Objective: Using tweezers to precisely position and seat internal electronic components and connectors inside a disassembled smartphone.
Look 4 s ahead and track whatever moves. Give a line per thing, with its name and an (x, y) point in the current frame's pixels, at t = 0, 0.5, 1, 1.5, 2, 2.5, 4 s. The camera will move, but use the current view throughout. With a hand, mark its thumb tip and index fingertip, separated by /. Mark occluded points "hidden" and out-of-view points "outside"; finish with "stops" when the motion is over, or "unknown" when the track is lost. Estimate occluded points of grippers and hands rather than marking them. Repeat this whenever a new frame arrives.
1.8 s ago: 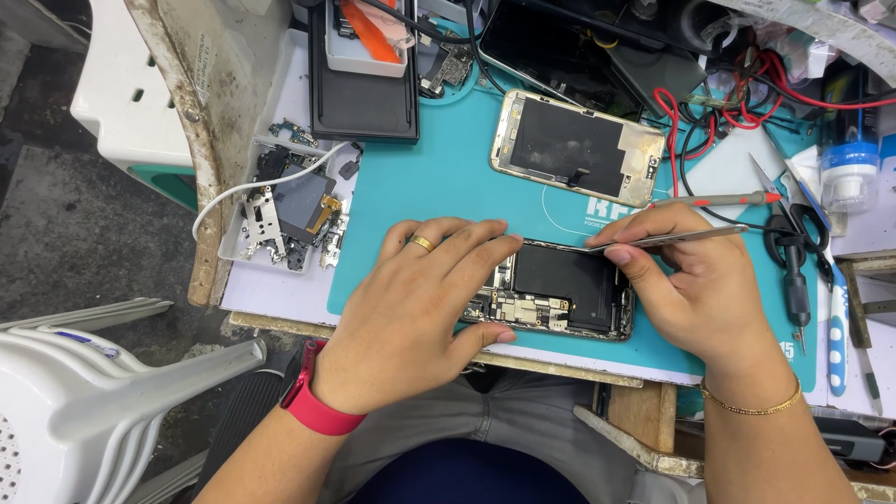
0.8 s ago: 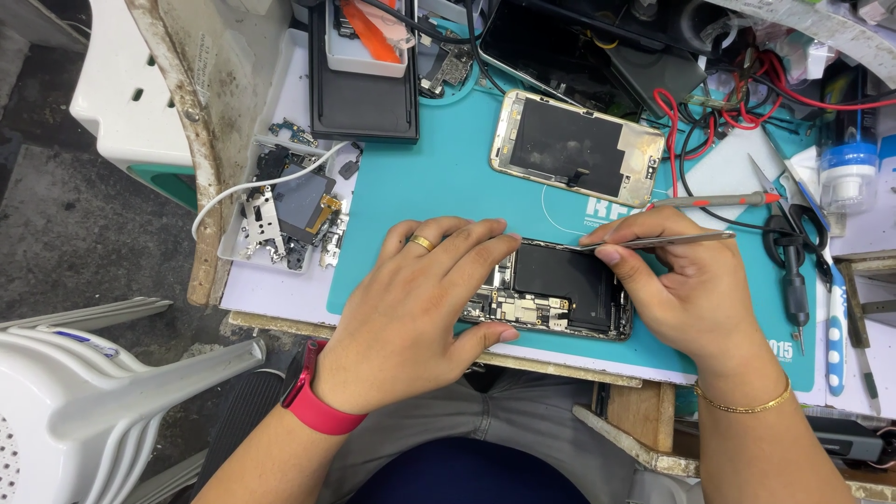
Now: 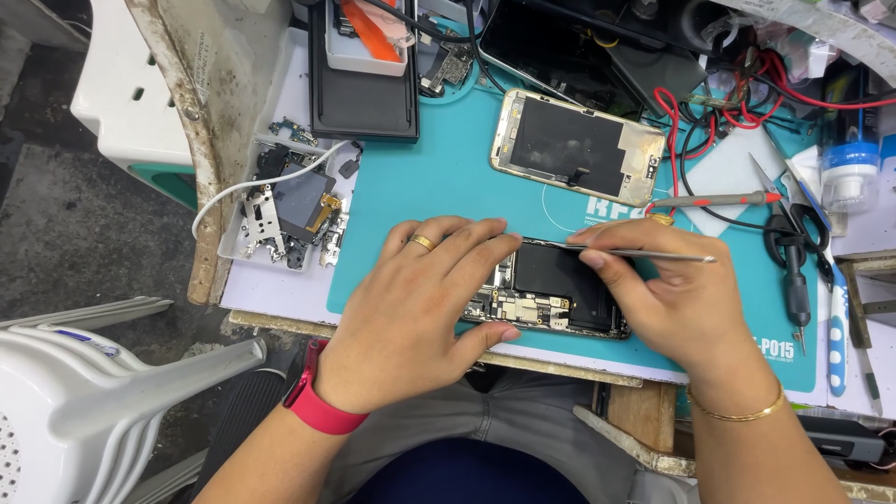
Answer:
metal tweezers: (638, 253) (639, 250) (674, 233) (657, 237) (651, 242) (646, 246) (649, 230)
left hand: (522, 330)/(515, 241) (525, 328)/(516, 241) (525, 344)/(527, 244) (511, 348)/(510, 233) (509, 355)/(514, 237) (515, 350)/(508, 234) (519, 354)/(510, 240)
right hand: (588, 253)/(586, 247) (589, 248)/(584, 248) (620, 232)/(614, 229) (610, 241)/(614, 230) (600, 247)/(603, 243) (593, 250)/(597, 247) (597, 234)/(587, 239)

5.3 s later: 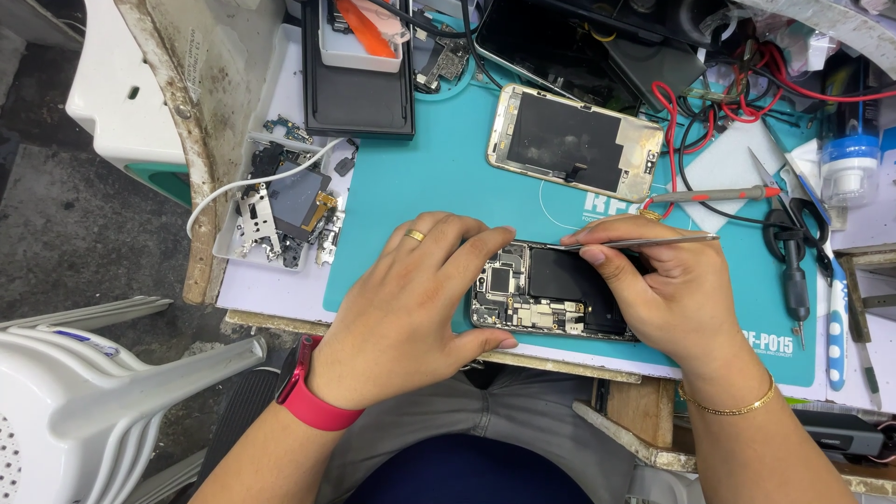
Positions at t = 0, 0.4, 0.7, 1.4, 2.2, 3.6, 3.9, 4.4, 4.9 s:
left hand: (516, 349)/(505, 235) (519, 349)/(507, 237) (515, 351)/(505, 236) (519, 351)/(505, 235) (532, 319)/(514, 228) (524, 233)/(560, 221) (531, 228)/(557, 221) (536, 223)/(557, 217) (535, 218)/(556, 217)

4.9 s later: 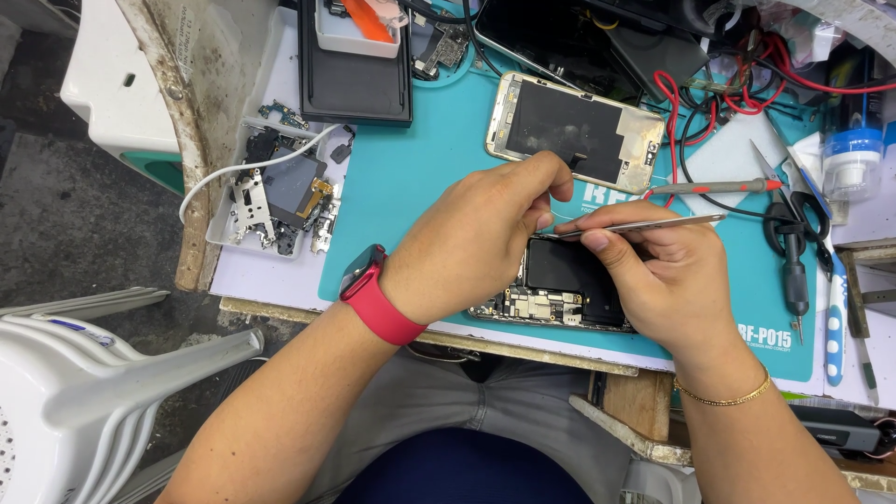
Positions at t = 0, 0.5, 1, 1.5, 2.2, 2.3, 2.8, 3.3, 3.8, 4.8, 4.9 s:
metal tweezers: (638, 227) (638, 227) (630, 232) (647, 222) (693, 272) (677, 246) (630, 238) (627, 241) (644, 224) stops
left hand: (534, 208)/(555, 206) (530, 204)/(552, 202) (534, 201)/(551, 199) (542, 209)/(552, 202) (526, 281)/(576, 248) (543, 370)/(602, 337) (532, 296)/(528, 253) (521, 346)/(506, 204) stops
right hand: (588, 229)/(576, 228) (587, 233)/(577, 231) (582, 235)/(573, 233) (595, 227)/(584, 224) (628, 266)/(625, 249) (617, 244)/(611, 232) (585, 237)/(573, 234) (576, 236)/(567, 236) (591, 224)/(575, 232) stops

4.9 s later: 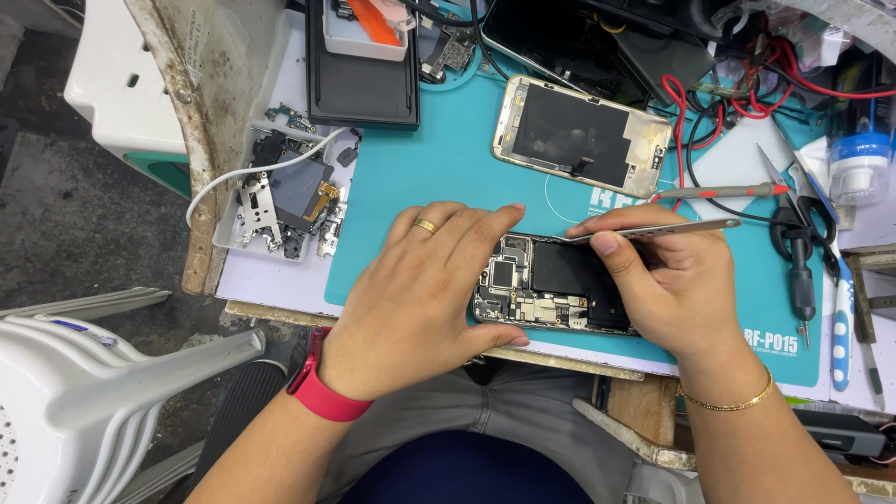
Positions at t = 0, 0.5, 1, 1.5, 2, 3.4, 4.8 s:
right hand: (601, 231)/(587, 234) (589, 239)/(576, 236) (585, 241)/(574, 236) (586, 236)/(571, 238) (598, 234)/(582, 237) (595, 237)/(578, 236) (586, 238)/(573, 239)

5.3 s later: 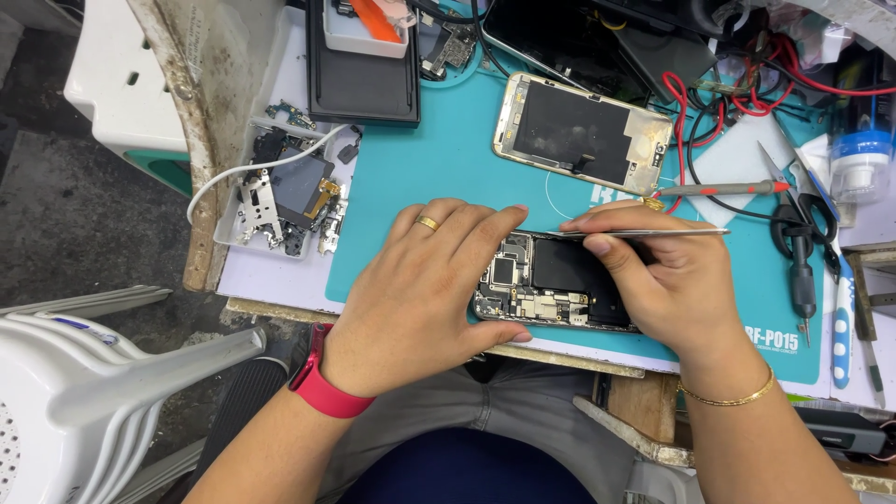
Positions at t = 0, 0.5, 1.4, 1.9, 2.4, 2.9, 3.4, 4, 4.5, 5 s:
metal tweezers: (644, 232) (635, 241) (638, 229) (641, 235) (639, 242) (636, 245) (629, 246) (639, 236) (634, 241) (632, 235)
right hand: (593, 232)/(577, 232) (583, 238)/(572, 234) (584, 232)/(569, 238) (586, 236)/(576, 231) (585, 238)/(572, 235) (584, 239)/(573, 239) (576, 237)/(566, 237) (585, 236)/(573, 232) (579, 237)/(568, 234) (580, 232)/(564, 234)

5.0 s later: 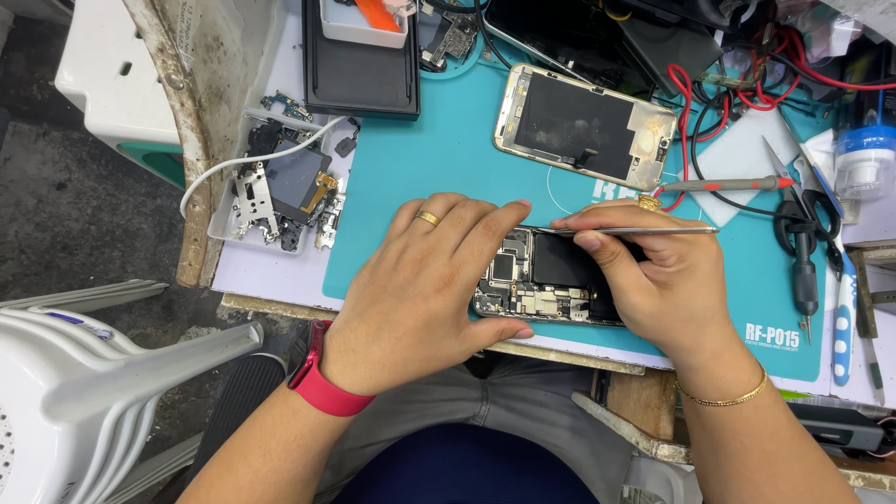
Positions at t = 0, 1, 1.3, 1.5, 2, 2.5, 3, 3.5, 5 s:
metal tweezers: (634, 231) (640, 232) (640, 235) (636, 241) (638, 230) (655, 224) (655, 323) (660, 317) (650, 342)
left hand: (532, 340)/(522, 206) (529, 341)/(520, 208) (529, 341)/(520, 208) (530, 341)/(520, 208) (531, 340)/(521, 207) (530, 341)/(520, 208) (530, 291)/(531, 243) (521, 293)/(537, 261) (521, 299)/(530, 245)
right hand: (581, 227)/(566, 229) (587, 230)/(576, 228) (584, 233)/(572, 229) (581, 236)/(570, 232) (586, 227)/(570, 231) (599, 227)/(585, 231) (599, 306)/(592, 286) (599, 310)/(593, 286) (586, 329)/(576, 306)

